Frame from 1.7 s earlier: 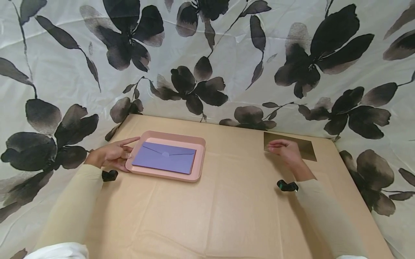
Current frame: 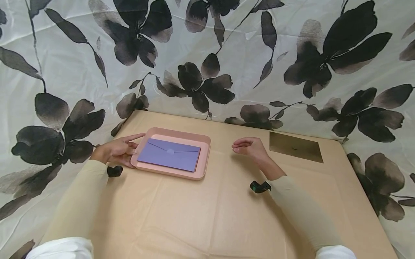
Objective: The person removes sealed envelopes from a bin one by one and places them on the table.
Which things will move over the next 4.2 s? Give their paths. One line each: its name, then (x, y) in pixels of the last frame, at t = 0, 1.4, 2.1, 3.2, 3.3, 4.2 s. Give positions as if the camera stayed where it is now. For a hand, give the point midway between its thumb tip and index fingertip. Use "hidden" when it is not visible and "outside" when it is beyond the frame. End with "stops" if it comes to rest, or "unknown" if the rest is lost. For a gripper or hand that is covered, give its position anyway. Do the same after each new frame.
right hand: (233, 147) (206, 154) (196, 151) (193, 151) (194, 150) (191, 144)

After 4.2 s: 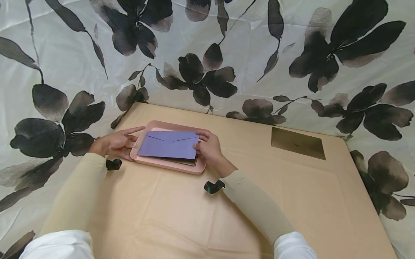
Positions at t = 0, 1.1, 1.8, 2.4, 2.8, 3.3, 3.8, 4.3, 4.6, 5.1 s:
purple envelope: (170, 144) (185, 138) (193, 136) (203, 133) (208, 132) (214, 130) (220, 128) (224, 128) (228, 127) (232, 126)
right hand: (192, 139) (210, 133) (219, 131) (229, 128) (234, 126) (240, 125) (246, 124) (250, 123) (254, 123) (258, 122)

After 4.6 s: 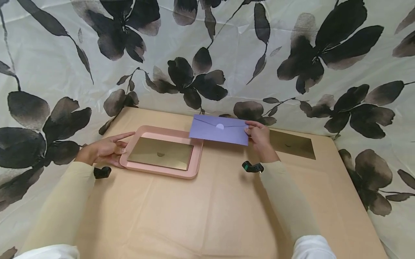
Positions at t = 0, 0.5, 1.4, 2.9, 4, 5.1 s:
purple envelope: (219, 129) (224, 128) (232, 128) (239, 129) (237, 132) (236, 133)
right hand: (245, 125) (249, 124) (257, 124) (262, 126) (260, 128) (259, 129)

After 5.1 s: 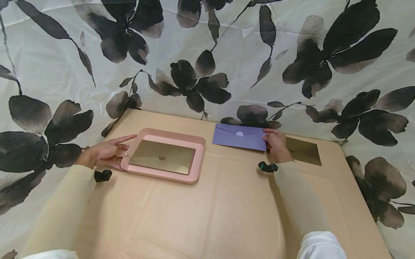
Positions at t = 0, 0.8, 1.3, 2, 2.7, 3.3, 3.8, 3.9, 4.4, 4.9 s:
right hand: (263, 133) (262, 133) (262, 134) (260, 135) (260, 134) (260, 135) (260, 135) (260, 136) (264, 135) (254, 138)

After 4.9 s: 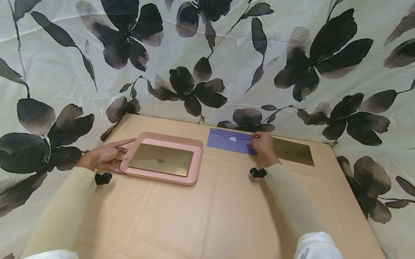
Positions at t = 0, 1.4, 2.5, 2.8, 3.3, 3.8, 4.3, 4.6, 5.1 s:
right hand: (249, 140) (222, 149) (199, 156) (192, 155) (187, 152) (183, 148) (185, 150) (187, 149) (182, 147)

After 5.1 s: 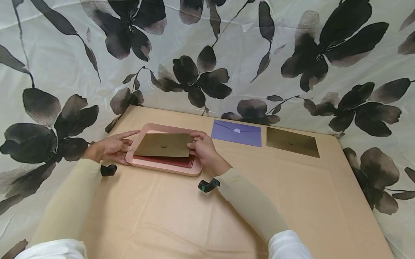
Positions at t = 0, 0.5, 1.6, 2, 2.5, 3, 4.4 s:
gold envelope: (163, 145) (164, 143) (172, 142) (179, 142) (190, 141) (196, 142) (213, 145)
right hand: (186, 139) (189, 140) (199, 139) (206, 139) (216, 139) (221, 139) (238, 141)

